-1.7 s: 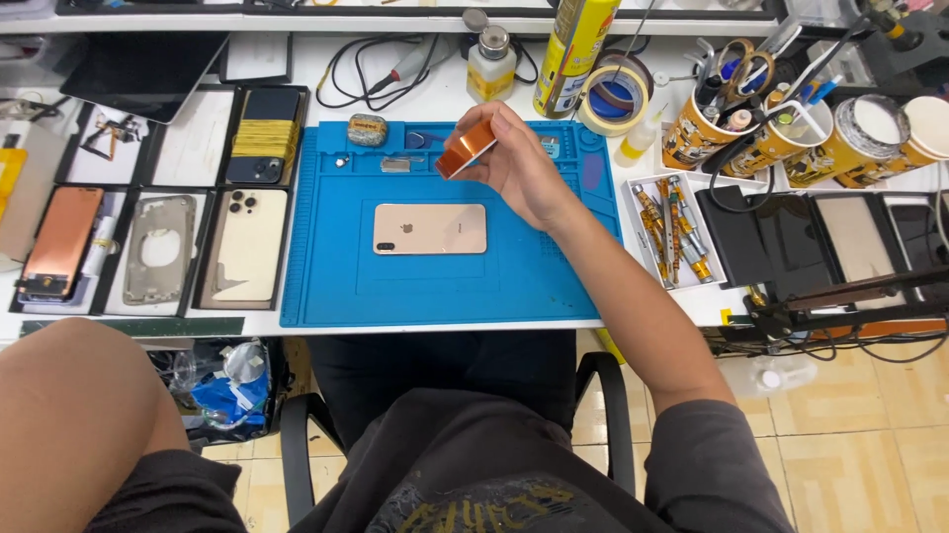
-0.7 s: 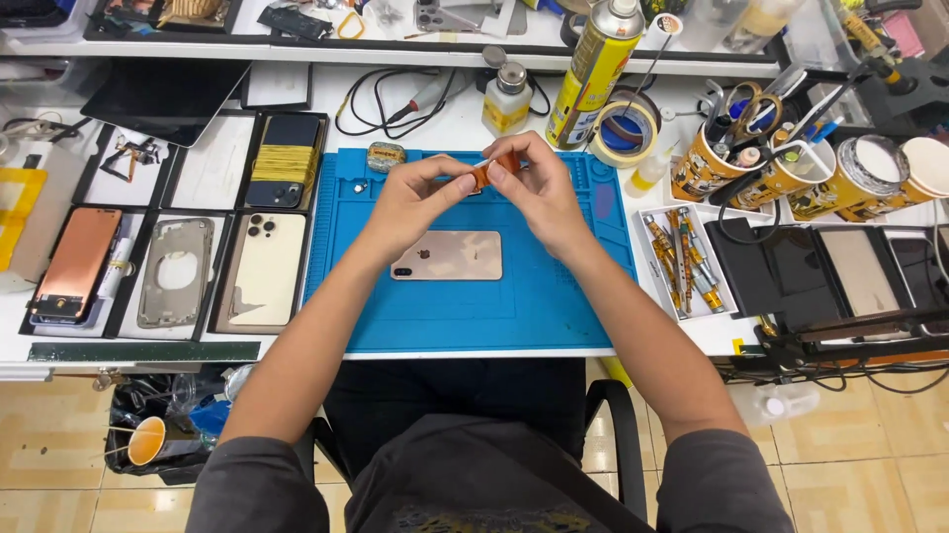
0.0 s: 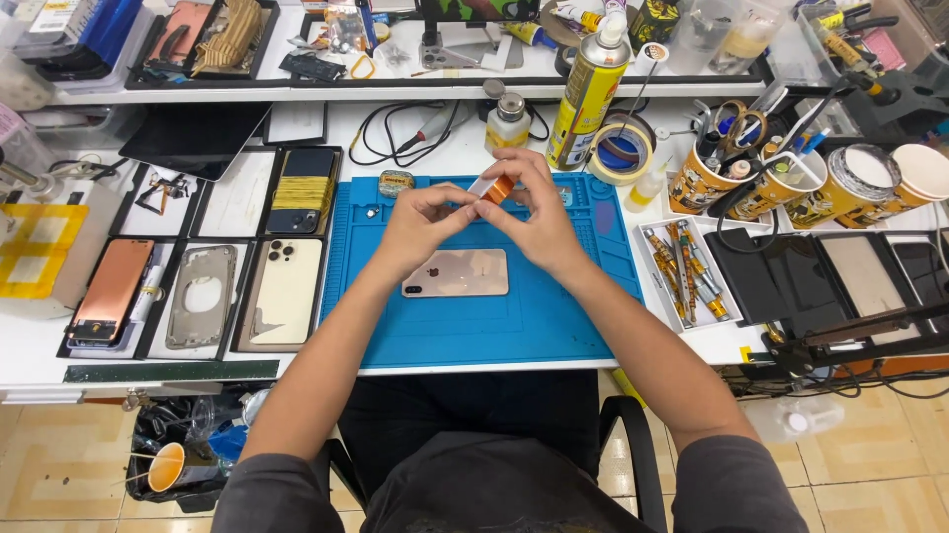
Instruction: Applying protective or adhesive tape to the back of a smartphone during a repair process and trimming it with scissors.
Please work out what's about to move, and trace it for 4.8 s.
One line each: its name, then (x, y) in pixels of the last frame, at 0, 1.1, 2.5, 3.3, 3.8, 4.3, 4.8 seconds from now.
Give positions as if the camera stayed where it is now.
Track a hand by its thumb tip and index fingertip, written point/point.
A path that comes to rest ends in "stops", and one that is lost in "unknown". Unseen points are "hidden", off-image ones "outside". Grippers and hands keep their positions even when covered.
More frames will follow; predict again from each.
roll of amber tape: (492, 188) (492, 187) (488, 192) (488, 193) (482, 196) (498, 160) (504, 160)
left hand: (484, 212)/(490, 200) (473, 203)/(482, 189) (473, 204)/(483, 200) (473, 208)/(483, 202) (469, 210)/(473, 206) (486, 153)/(476, 148) (472, 161)/(469, 162)
right hand: (478, 202)/(486, 174) (504, 177)/(493, 161) (501, 181)/(487, 170) (500, 184)/(489, 176) (496, 188)/(486, 180) (501, 173)/(510, 189) (489, 187)/(508, 189)

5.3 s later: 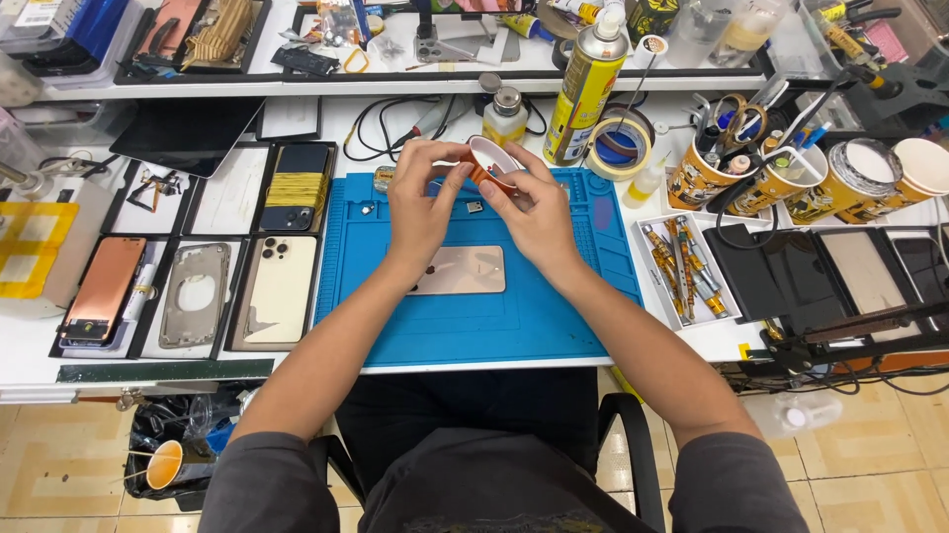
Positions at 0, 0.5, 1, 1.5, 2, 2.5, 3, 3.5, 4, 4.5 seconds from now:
roll of amber tape: (495, 164) (496, 163) (489, 171) (489, 170) (491, 177) (493, 167) (487, 172) (485, 168) (471, 176) (492, 175)
left hand: (467, 158)/(467, 148) (471, 162)/(469, 154) (462, 156)/(460, 161) (469, 160)/(461, 158) (466, 158)/(462, 164) (468, 158)/(461, 153) (458, 159)/(454, 166) (456, 162)/(460, 146) (440, 150)/(443, 153) (437, 142)/(438, 145)
right hand: (481, 183)/(488, 188) (482, 188)/(489, 187) (475, 194)/(484, 195) (476, 192)/(485, 190) (480, 190)/(491, 200) (476, 190)/(489, 194) (476, 198)/(489, 206) (482, 196)/(480, 207) (468, 212)/(483, 217) (476, 201)/(497, 208)

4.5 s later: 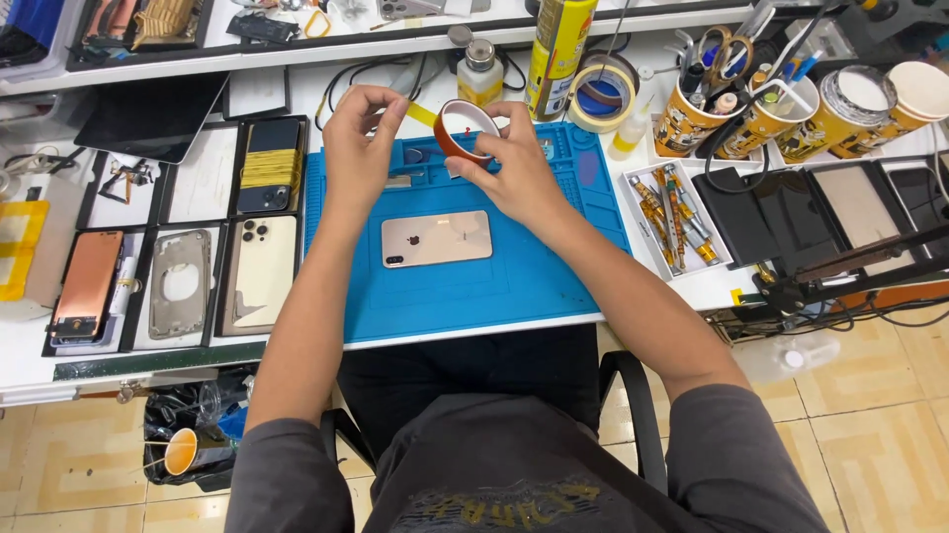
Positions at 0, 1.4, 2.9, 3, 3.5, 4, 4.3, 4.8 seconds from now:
roll of amber tape: (466, 133) (498, 200) (508, 204) (508, 204) (504, 202) stops
left hand: (403, 101)/(404, 104) (373, 206)/(377, 209) (384, 217)/(380, 224) (384, 217)/(380, 224) (381, 222)/(378, 223) (378, 221)/(359, 205) (429, 252)/(390, 223) (453, 267)/(411, 219)
right hand: (451, 162)/(474, 168) (503, 203)/(502, 200) (489, 205)/(479, 191) (486, 206)/(479, 190) (481, 202)/(476, 189) (477, 203)/(474, 187) (481, 198)/(478, 176) (512, 158)/(496, 132)

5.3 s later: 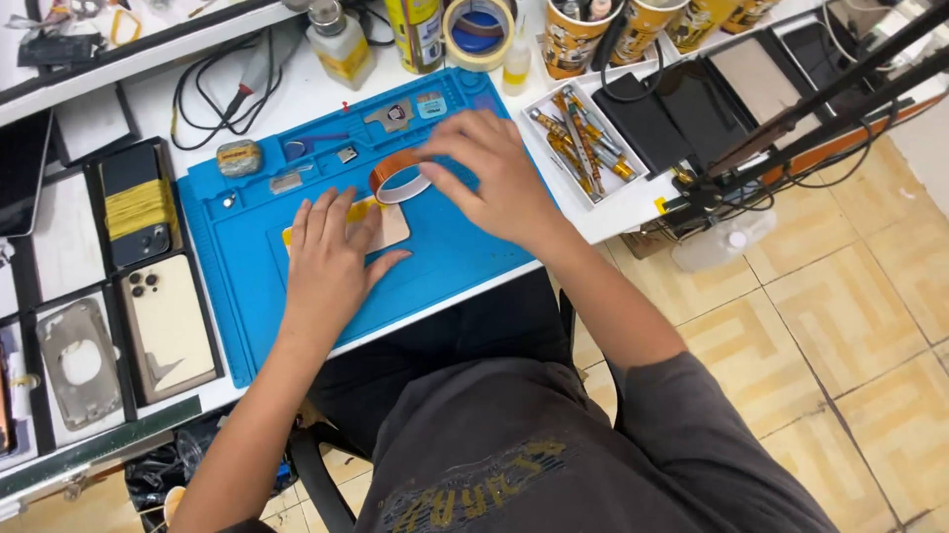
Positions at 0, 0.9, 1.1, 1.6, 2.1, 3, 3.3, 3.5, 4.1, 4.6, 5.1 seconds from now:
roll of amber tape: (400, 176) (400, 176) (400, 176) (400, 176) (398, 177) (381, 171) (382, 171) (380, 171) (361, 151) (373, 167) (424, 97)
brass-handled scissors: hidden hidden hidden (615, 62) (522, 249) (423, 265) (413, 254) (407, 252) (462, 225) (462, 246) (462, 246)
left hand: (407, 256)/(374, 208) (394, 252)/(379, 210) (392, 253)/(377, 210) (394, 253)/(375, 208) (370, 189)/(370, 153) (363, 198)/(364, 191) (369, 202)/(368, 187) (367, 202)/(366, 186) (340, 182)/(346, 176) (352, 200)/(351, 170) (429, 240)/(360, 209)
right hand: (428, 168)/(422, 155) outside unknown

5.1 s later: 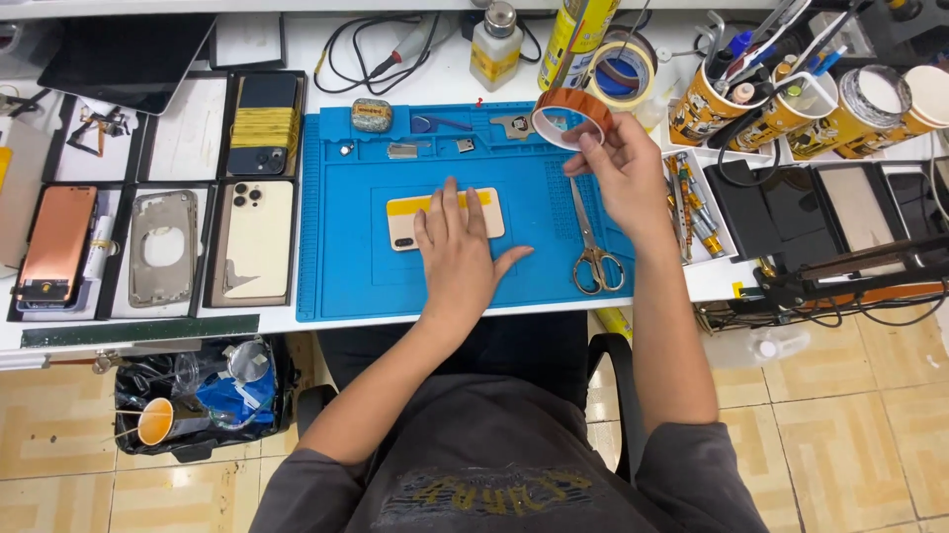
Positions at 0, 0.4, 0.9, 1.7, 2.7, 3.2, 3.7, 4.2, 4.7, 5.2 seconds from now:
roll of amber tape: (571, 118) (541, 97) (536, 64) (492, 99) (465, 128) (468, 130) (464, 127) (502, 184) (512, 222) (523, 198)
left hand: (524, 246)/(473, 196) (513, 231)/(504, 203) (413, 38)/(447, 49) (457, 93)/(456, 70) (430, 93)/(438, 104) (444, 87)/(447, 88) (434, 86)/(444, 93) (378, 155)/(387, 160) (376, 195)/(379, 200) (393, 210)/(394, 220)
right hand: (585, 133)/(581, 123) (562, 112)/(555, 96) (551, 83)/(548, 67) (513, 114)/(502, 108) (487, 163)/(478, 145) (480, 168)/(472, 157) (484, 161)/(477, 144) (522, 204)/(515, 184) (535, 239)/(524, 219) (530, 202)/(520, 181)

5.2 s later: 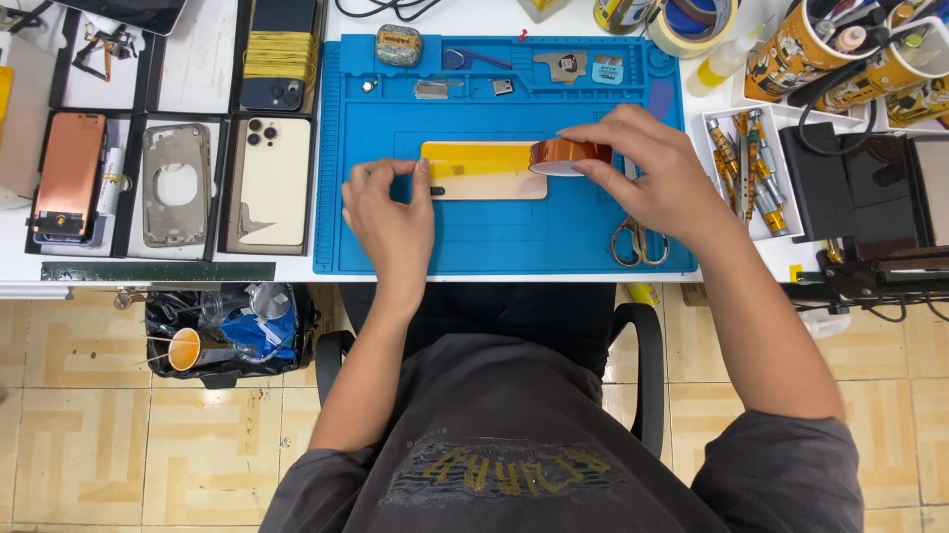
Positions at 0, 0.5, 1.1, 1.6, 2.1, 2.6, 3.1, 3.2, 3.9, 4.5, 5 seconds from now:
left hand: (421, 162)/(422, 173) (425, 166)/(423, 176) (423, 169)/(421, 177) (421, 161)/(420, 175) (425, 167)/(423, 178) (421, 168)/(393, 146) (478, 212)/(440, 154) (480, 213)/(441, 151) (477, 209)/(442, 156) (487, 209)/(466, 156) (493, 214)/(483, 160)

